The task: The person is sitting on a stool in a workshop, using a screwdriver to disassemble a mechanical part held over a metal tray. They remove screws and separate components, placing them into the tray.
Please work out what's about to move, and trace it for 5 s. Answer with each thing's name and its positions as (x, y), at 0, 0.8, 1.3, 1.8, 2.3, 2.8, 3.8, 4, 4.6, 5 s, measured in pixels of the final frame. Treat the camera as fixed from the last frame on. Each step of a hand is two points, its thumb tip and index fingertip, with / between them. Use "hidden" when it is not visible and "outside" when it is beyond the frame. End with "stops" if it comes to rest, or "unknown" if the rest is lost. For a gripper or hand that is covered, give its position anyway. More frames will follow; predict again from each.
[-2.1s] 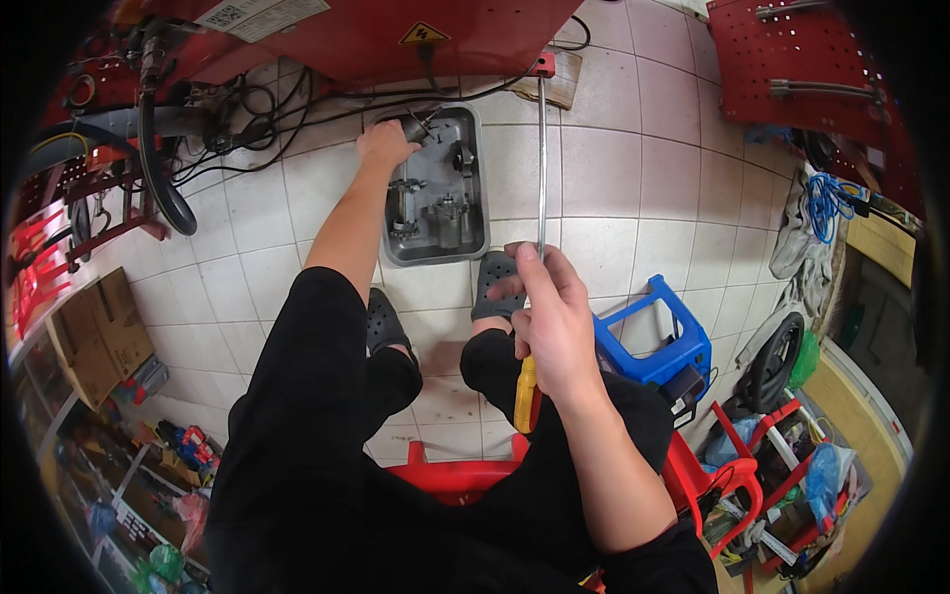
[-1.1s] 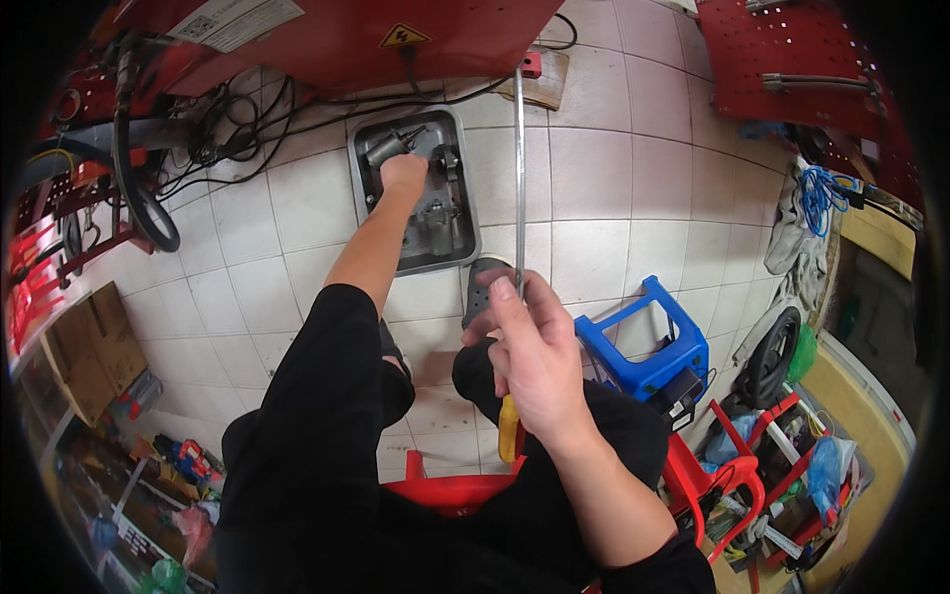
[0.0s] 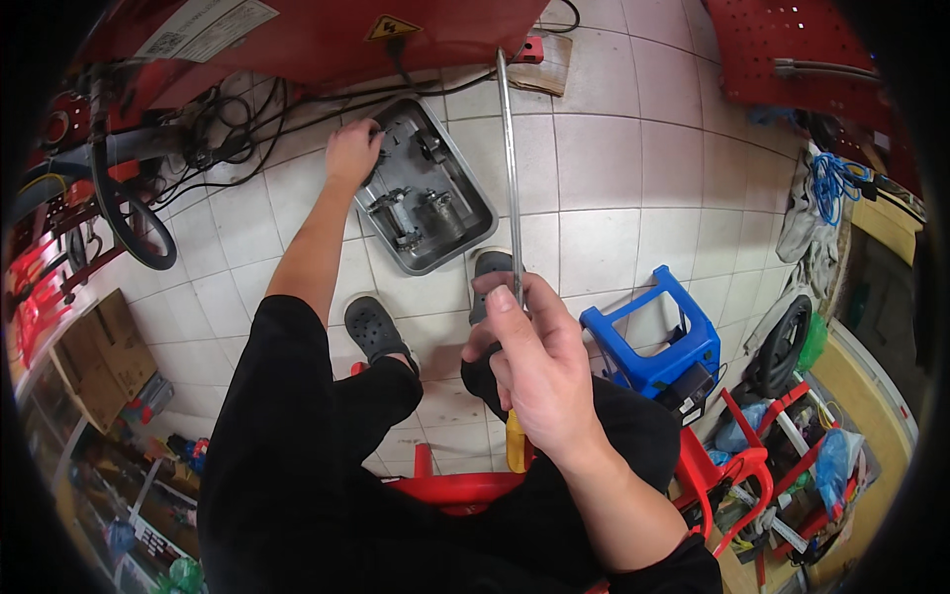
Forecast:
long yellow-handled screwdriver: (517, 267) (521, 276) (517, 272) (550, 253) (524, 260) (522, 266) (503, 256) (508, 258) (517, 273) (506, 264)
round metal motor end housing: (429, 144) (429, 144) (406, 153) (426, 225) (438, 290) (460, 291) (437, 296) (441, 299) (428, 314) (430, 307)
left hand: (379, 133)/(372, 127) (404, 151)/(404, 143) (416, 158)/(430, 135) (471, 218)/(463, 194) (482, 280)/(484, 248) (390, 126)/(386, 116) (426, 151)/(424, 145) (431, 152)/(428, 150) (408, 139)/(407, 136) (410, 147)/(407, 146)
right hand: (494, 292)/(476, 303) (499, 297)/(480, 300) (494, 294)/(475, 299) (505, 257)/(511, 252) (491, 285)/(503, 262) (480, 315)/(491, 301) (458, 323)/(464, 311) stops

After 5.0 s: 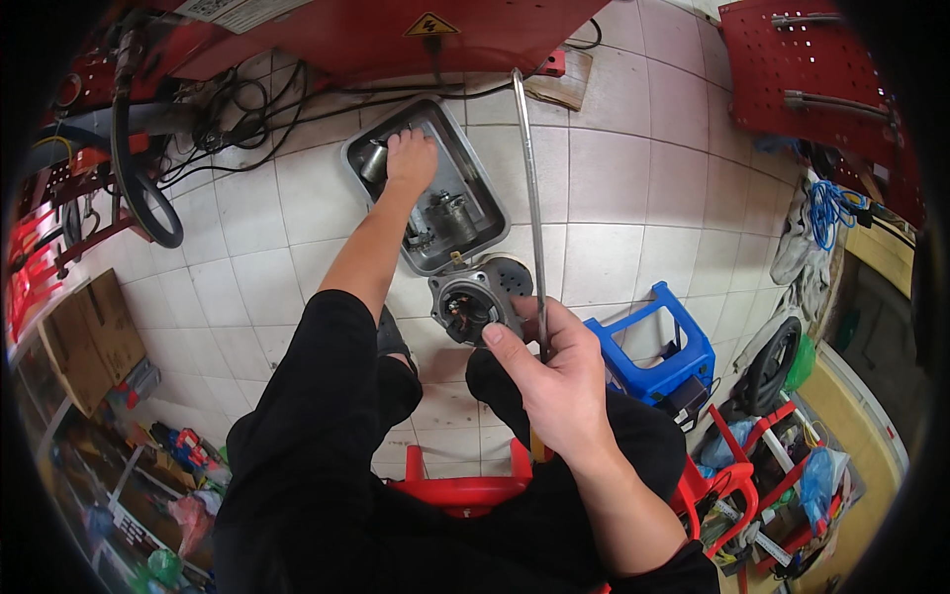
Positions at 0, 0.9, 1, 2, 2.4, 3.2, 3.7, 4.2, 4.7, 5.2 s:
long yellow-handled screwdriver: (539, 267) (566, 267) (574, 277) hidden hidden outside outside outside outside outside
round metal motor end housing: (472, 303) (461, 285) (453, 301) outside outside outside outside outside outside outside
left hand: (427, 148)/(424, 146) (402, 197)/(408, 202) (339, 241)/(360, 241) unknown
right hand: (493, 327)/(498, 310) (501, 328)/(500, 281) (501, 343)/(500, 287) unknown

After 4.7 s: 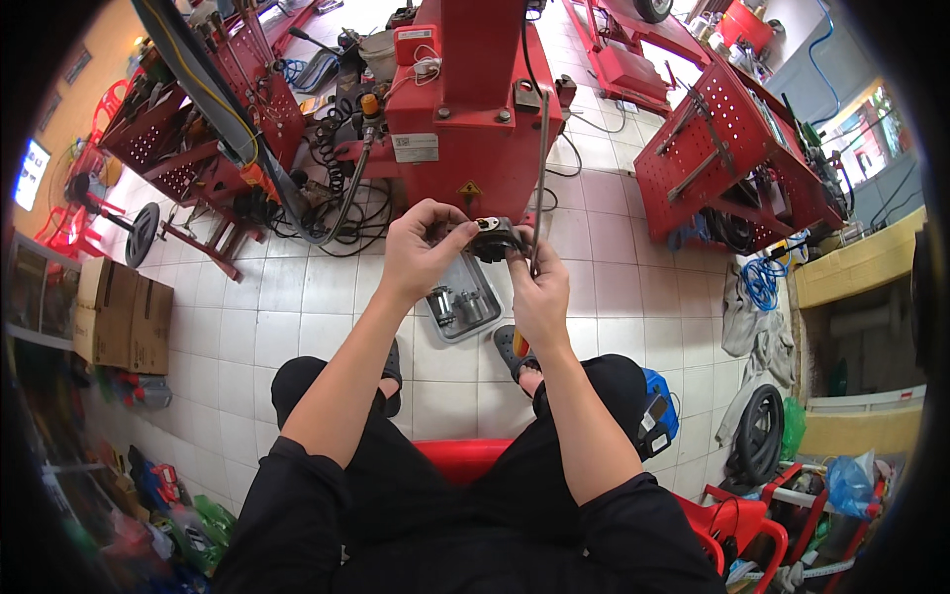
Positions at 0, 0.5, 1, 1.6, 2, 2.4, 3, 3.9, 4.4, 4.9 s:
long yellow-handled screwdriver: (537, 230) (533, 226) (536, 227) (522, 234) (510, 231) (510, 231) (526, 236) (533, 261) (530, 214) (599, 228)
round metal motor end housing: (491, 239) (490, 239) (488, 236) (477, 246) (475, 251) (477, 250) (481, 243) (419, 203) (383, 195) (391, 198)
left hand: (469, 229)/(468, 220) (465, 228)/(467, 218) (440, 217)/(459, 194) (448, 228)/(461, 213) (451, 243)/(472, 223) (459, 238)/(472, 212) (473, 246)/(466, 183) (424, 197)/(426, 183) (372, 178)/(383, 172) (381, 183)/(388, 176)
right hand: (512, 249)/(509, 232) (513, 249)/(510, 232) (510, 249)/(506, 232) (499, 256)/(495, 239) (492, 258)/(491, 240) (494, 259)/(492, 240) (497, 253)/(494, 237) (535, 255)/(544, 225) (525, 225)/(517, 183) (578, 211)/(570, 208)

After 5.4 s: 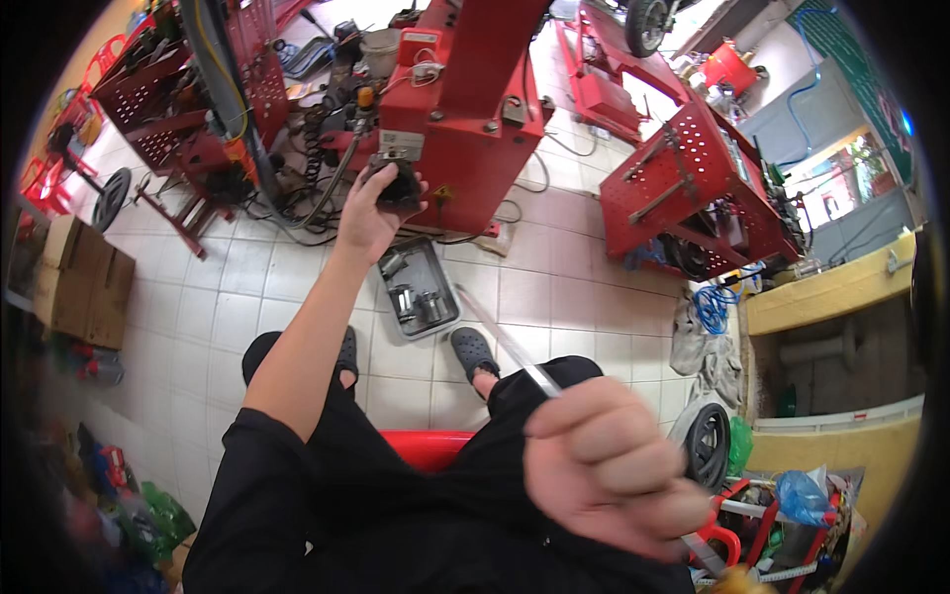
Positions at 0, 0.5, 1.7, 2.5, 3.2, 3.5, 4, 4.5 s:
long yellow-handled screwdriver: (572, 408) (546, 404) (636, 274) (627, 264) (629, 247) (621, 222) (589, 157) (588, 151)
round metal motor end housing: (395, 186) (392, 187) (480, 263) (487, 273) (487, 276) (483, 272) (480, 263) (480, 263)
left hand: (396, 168)/(409, 163) (392, 174)/(401, 168) (487, 276)/(493, 253) (494, 285)/(499, 263) (493, 296)/(498, 270) (490, 284)/(492, 261) (483, 269)/(486, 249) (483, 268)/(486, 249)
right hand: (691, 553)/(632, 507) (609, 506)/(552, 468) (673, 238)/(640, 275) (660, 222)/(627, 263) (650, 214)/(621, 248) (650, 213)/(602, 206) (572, 158)/(563, 142) (568, 152)/(558, 143)

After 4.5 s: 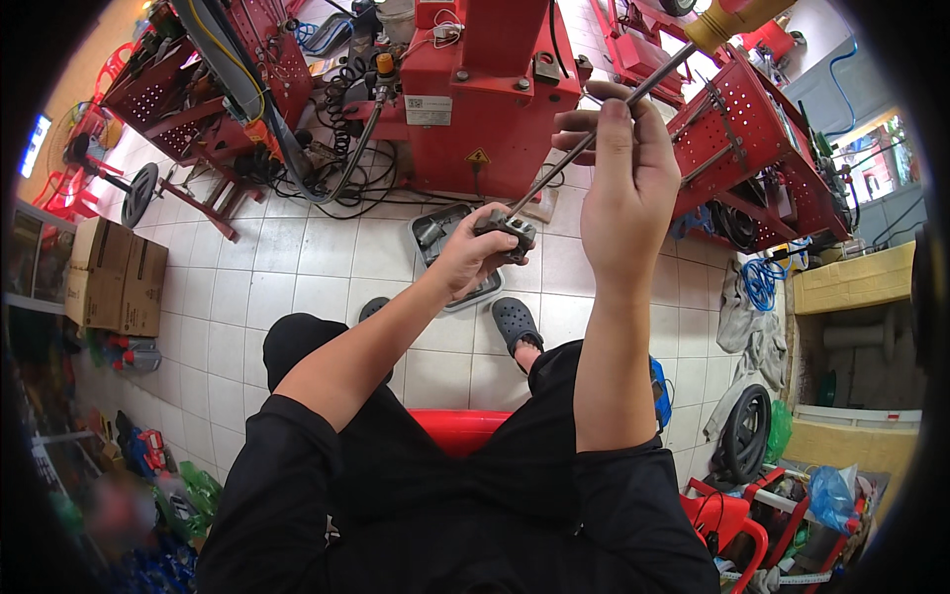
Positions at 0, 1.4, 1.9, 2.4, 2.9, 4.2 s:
long yellow-handled screwdriver: (623, 104) (600, 110) (604, 114) (590, 116) (617, 145) (631, 195)
round metal motor end housing: (506, 235) (507, 241) (510, 242) (502, 242) (501, 247) (499, 271)
left hand: (510, 240)/(513, 219) (512, 245)/(515, 222) (514, 248)/(517, 227) (509, 246)/(511, 227) (508, 254)/(509, 229) (515, 290)/(508, 266)
right hand: (600, 105)/(588, 96) (586, 117)/(572, 122) (586, 120)/(578, 114) (583, 129)/(572, 122) (596, 125)/(609, 96) (726, 147)/(635, 119)

